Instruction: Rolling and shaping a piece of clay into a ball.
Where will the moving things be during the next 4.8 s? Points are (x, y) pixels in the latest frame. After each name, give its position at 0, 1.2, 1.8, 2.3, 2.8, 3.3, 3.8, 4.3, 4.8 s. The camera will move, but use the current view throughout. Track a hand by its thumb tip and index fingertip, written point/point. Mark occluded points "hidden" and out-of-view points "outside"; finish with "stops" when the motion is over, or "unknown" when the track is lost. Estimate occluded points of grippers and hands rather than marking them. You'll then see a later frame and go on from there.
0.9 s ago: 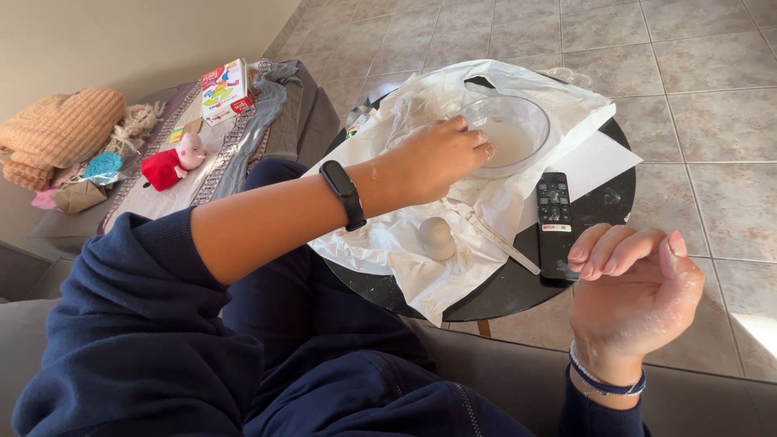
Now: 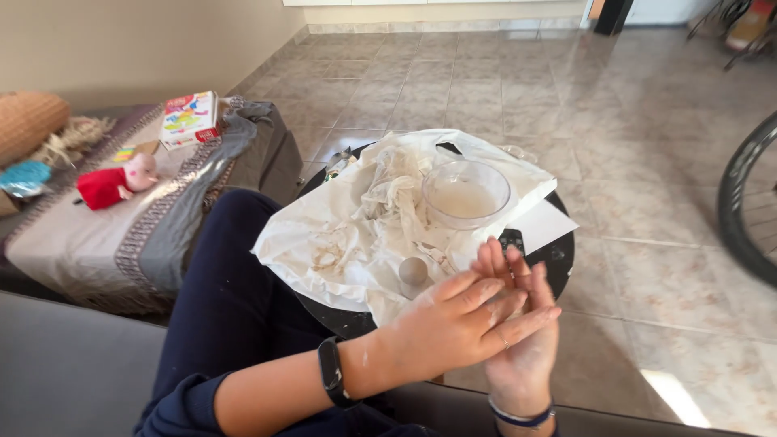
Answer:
small lump of grey-beige clay: hidden hidden hidden hidden hidden hidden hidden (423, 316) (465, 324)
left hand: (505, 325)/(557, 312) (420, 266)/(472, 268) (416, 247)/(430, 273) (508, 371)/(523, 287) (488, 357)/(495, 278) (447, 289)/(488, 264) (415, 272)/(457, 262) (419, 259)/(440, 265) (402, 261)/(464, 246)
right hand: (543, 276)/(505, 256) (413, 368)/(393, 280) (601, 358)/(584, 311) (523, 271)/(468, 237) (529, 265)/(506, 265) (600, 272)/(559, 323) (438, 327)/(403, 275) (490, 335)/(444, 290) (472, 312)/(454, 304)

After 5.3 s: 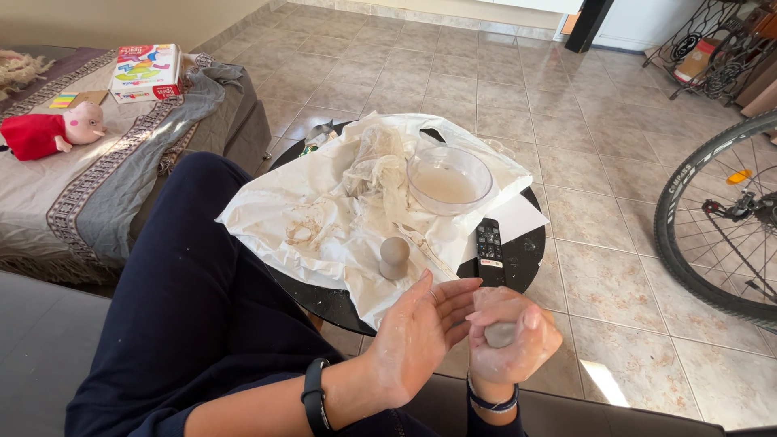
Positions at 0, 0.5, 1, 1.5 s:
small lump of grey-beige clay: (499, 334) (488, 261) (504, 295) hidden
left hand: (425, 269)/(479, 284) (417, 267)/(463, 281) (418, 269)/(463, 285) (402, 271)/(443, 261)
right hand: (534, 315)/(484, 323) (521, 253)/(499, 222) (525, 254)/(511, 253) (422, 315)/(411, 252)

